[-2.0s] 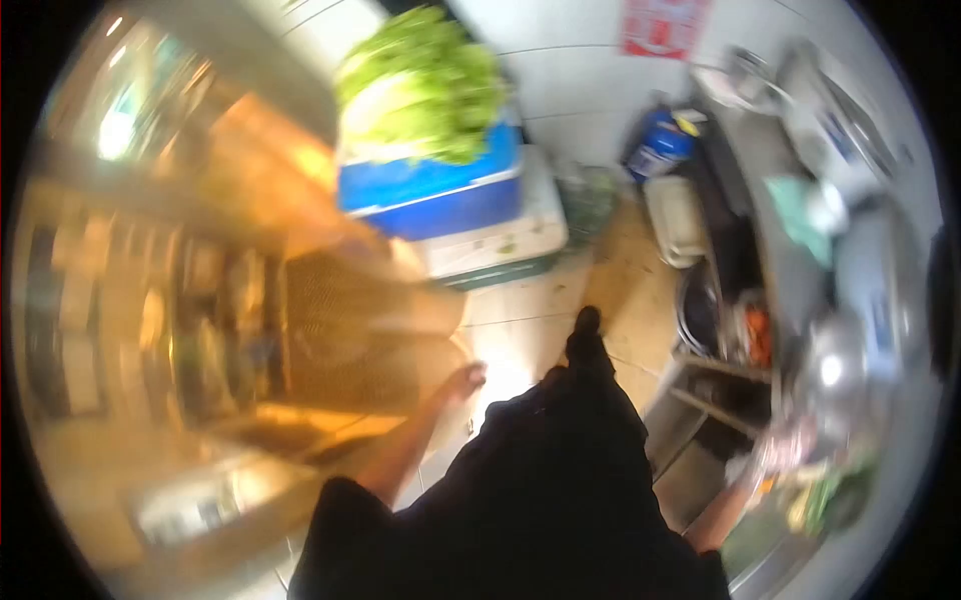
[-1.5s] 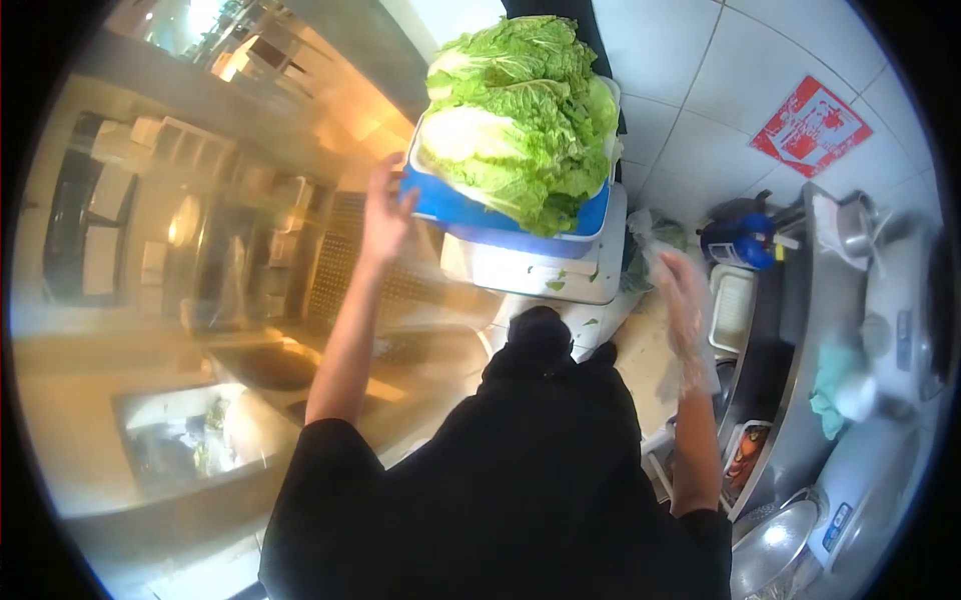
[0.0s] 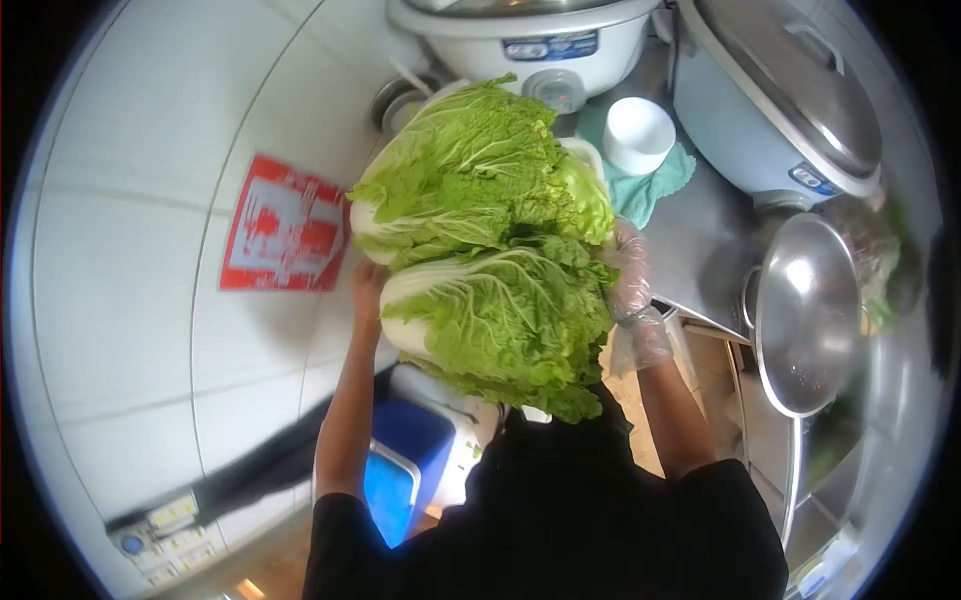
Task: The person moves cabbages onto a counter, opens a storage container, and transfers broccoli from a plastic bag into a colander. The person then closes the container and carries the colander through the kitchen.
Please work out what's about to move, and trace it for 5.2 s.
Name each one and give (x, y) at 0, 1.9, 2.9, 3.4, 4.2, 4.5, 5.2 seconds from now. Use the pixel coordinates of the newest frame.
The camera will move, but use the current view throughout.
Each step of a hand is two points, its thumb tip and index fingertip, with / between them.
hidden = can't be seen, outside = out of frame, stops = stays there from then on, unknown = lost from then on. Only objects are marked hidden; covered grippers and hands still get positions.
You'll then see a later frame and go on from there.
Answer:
white tray of napa cabbages: (488, 247) (472, 216) stops
blue cooler box: (398, 472) (380, 460) (367, 485) (446, 501) (670, 454) (683, 433) (683, 433)
white container lid: (459, 466) (459, 466) (459, 466) (459, 466) (459, 466) (459, 466) (421, 454)
left hand: (380, 261)/(388, 260) (323, 516)/(316, 523) (339, 563)/(334, 555) (402, 569)/(397, 560) (657, 461)/(657, 458) (662, 465)/(676, 451) (417, 524)/(423, 522)
right hand: (592, 242)/(591, 220) (463, 414)/(459, 416) (347, 495)/(341, 482) (486, 563)/(489, 561) (679, 503)/(680, 501) (689, 498)/(701, 489) (485, 417)/(492, 409)

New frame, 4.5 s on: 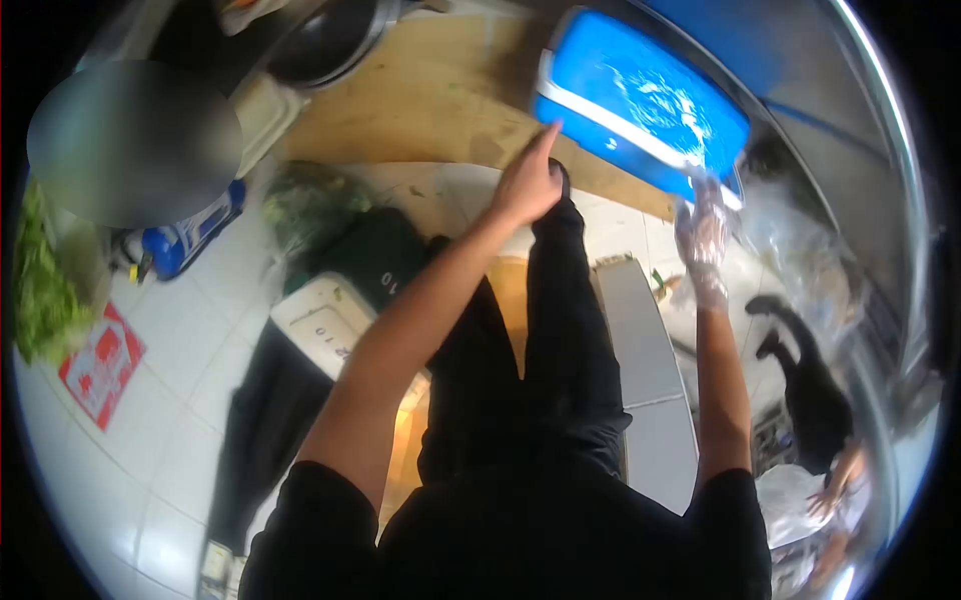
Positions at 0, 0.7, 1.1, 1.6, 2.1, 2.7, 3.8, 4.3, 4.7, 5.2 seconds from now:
white container lid: (333, 322) (354, 346) (356, 344) (346, 334) (326, 383) (258, 350) (328, 413) (317, 441) (298, 427) (271, 405)
green storage container: (375, 258) (375, 258) (375, 258) (375, 258) (375, 258) (375, 258) (366, 335) (329, 402) (357, 360) (390, 314)
left hand: (553, 169)/(557, 128) (433, 407)/(437, 402) (437, 399)/(444, 390) (443, 401)/(448, 391) (396, 452)/(395, 442) (365, 405)/(360, 406) (329, 460)/(330, 467) (376, 406)/(380, 406) unknown
right hand: (679, 198)/(690, 170) (328, 281)/(331, 266) (312, 286)/(326, 269) (300, 293)/(317, 283) (259, 326)/(257, 314) (238, 397)/(218, 390) (338, 275)/(330, 257) (274, 381)/(250, 378) unknown

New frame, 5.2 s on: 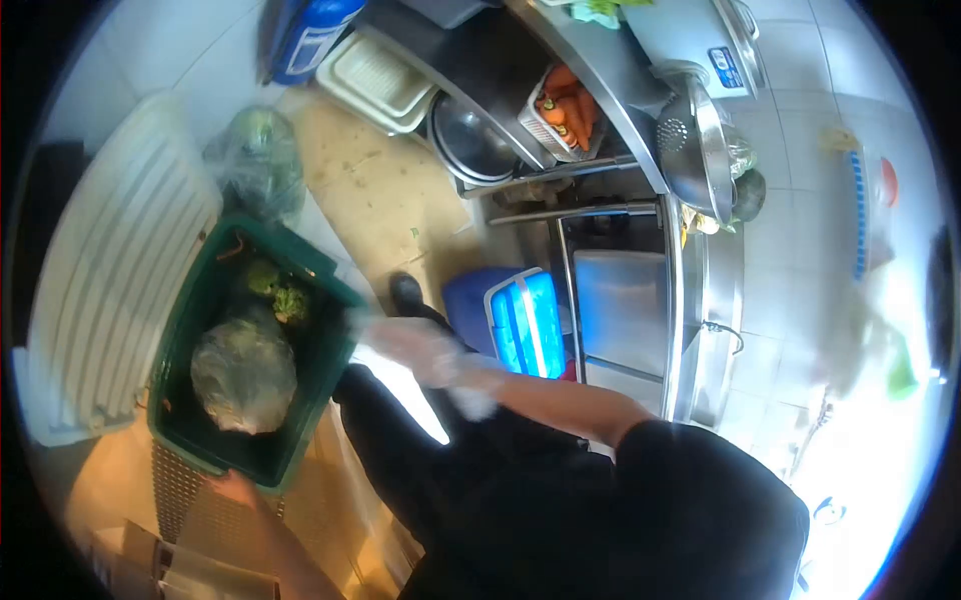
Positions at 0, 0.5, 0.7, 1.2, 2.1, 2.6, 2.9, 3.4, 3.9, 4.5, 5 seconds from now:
steel colander: (694, 147) (712, 145) (594, 171) (351, 433) (398, 422) (408, 424) (394, 434) (400, 421) (382, 407) (371, 433) (368, 422)
green storage container: (252, 352) (282, 388) stops
broccoli head: (261, 277) (261, 277) (261, 277) (261, 277) (262, 419) (413, 412) (367, 402) (379, 412) (352, 394) (346, 420) (346, 420)
broccoli head: (290, 304) (290, 304) (290, 304) (290, 304) (290, 304) (302, 323) (268, 310) (265, 325) (262, 343) (381, 450) (381, 450)
left hand: (226, 462)/(205, 471) (477, 297)/(464, 278) (482, 315)/(452, 274) (415, 486)/(415, 480) (481, 457)/(476, 452) (485, 454)/(482, 451) (472, 455)/(471, 450) (480, 442)/(480, 440) (468, 432)/(463, 430) (413, 489)/(397, 496) (362, 480)/(363, 471)
right hand: (377, 349)/(361, 318) (680, 205)/(673, 200) (636, 257)/(629, 248) (275, 318)/(247, 293) (268, 422)/(235, 428) (298, 348)/(282, 335) (264, 319)/(259, 318) (272, 343)/(239, 355) (250, 359)/(240, 346) (261, 435)/(253, 427) (274, 478)/(289, 472)

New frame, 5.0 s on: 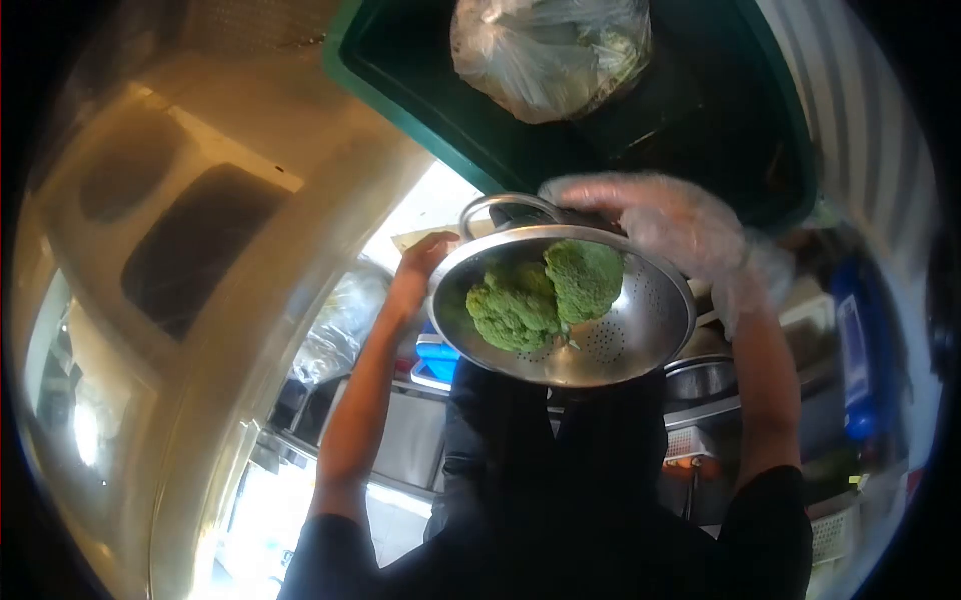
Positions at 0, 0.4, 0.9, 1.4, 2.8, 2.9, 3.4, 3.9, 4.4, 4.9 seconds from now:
clear plastic bag of broccoli: (550, 54) (555, 51) (546, 51) (548, 53) (527, 29) (526, 28) (538, 42) (525, 61) (560, 85) (534, 61)
broccoli head: hidden hidden hidden hidden hidden hidden hidden hidden (632, 74) (588, 358)
left hand: (448, 247)/(456, 240) (563, 80)/(579, 54) (582, 92)/(575, 109) (577, 96)/(602, 76) unknown
right hand: (621, 221)/(572, 200) (625, 106)/(626, 93) (572, 71)/(567, 37) (601, 26)/outside unknown

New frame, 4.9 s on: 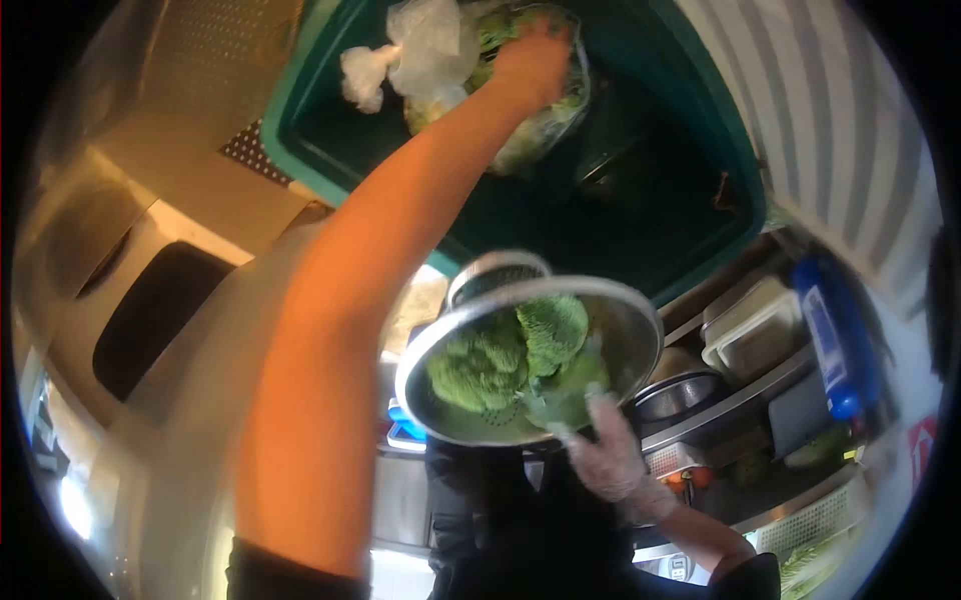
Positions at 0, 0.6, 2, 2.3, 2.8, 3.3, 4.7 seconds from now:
broccoli head: (553, 331) (553, 331) (553, 331) (552, 351) (545, 323) (539, 342) (547, 331)
broccoli head: (568, 393) (541, 396) (541, 396) (537, 400) (540, 394) hidden hidden
broccoli head: hidden (540, 48) (462, 425) (464, 431) (472, 439) (475, 438) (477, 445)
broccoli head: hidden hidden (526, 65) (521, 67) (700, 436) (585, 388) (586, 385)
left hand: (556, 70)/(564, 48) (512, 52)/(532, 7) (398, 384)/(394, 358) (408, 372)/(417, 347) (398, 369)/(394, 350) (405, 386)/(412, 365) (408, 385)/(417, 361)
right hand: (581, 447)/(574, 426) (544, 461)/(523, 437) (505, 92)/(479, 66) (510, 93)/(485, 63) (689, 405)/(705, 344) (536, 104)/(517, 82) (556, 82)/(550, 55)

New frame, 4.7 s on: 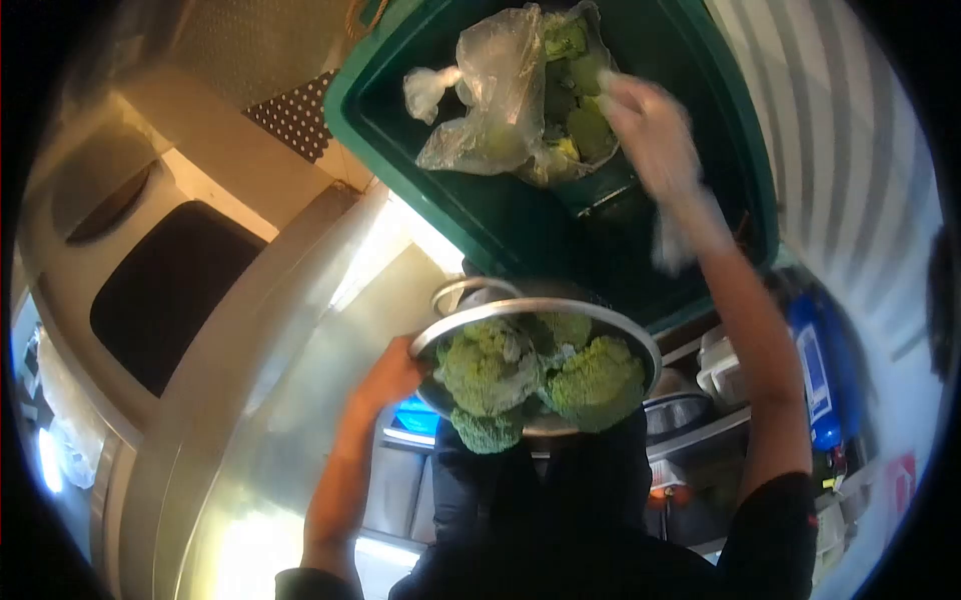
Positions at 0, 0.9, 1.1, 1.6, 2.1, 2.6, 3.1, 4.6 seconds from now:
steel colander: (536, 363) (533, 353) (531, 351) (535, 349) (533, 353) (530, 356) (534, 344) (536, 341)
clear plastic bag of broccoli: (526, 97) (526, 97) (526, 97) (526, 97) (512, 124) (533, 119) (633, 191) (588, 266)
broccoli head: (562, 330) (562, 323) (560, 305) hidden hidden hidden hidden hidden
broccoli head: (486, 367) (484, 363) (490, 350) (483, 344) (466, 361) (465, 366) (487, 338) (484, 321)
large broccoli head: (568, 42) (610, 95) (724, 228) (561, 382) (572, 372) (576, 376) (587, 341) (587, 327)
left hand: (428, 364)/(439, 342) (421, 357)/(418, 340) (429, 351)/(433, 335) (424, 350)/(435, 330) (423, 350)/(435, 333) (423, 350)/(434, 334) (427, 347)/(429, 332) (428, 338)/(433, 321)
right hand: (615, 109)/(613, 83) (633, 97)/(650, 72) (752, 246)/(765, 203) (579, 431)/(593, 394) (463, 132)/(460, 131) (535, 120)/(545, 105) (684, 162)/(676, 145) (636, 521)/(679, 464)

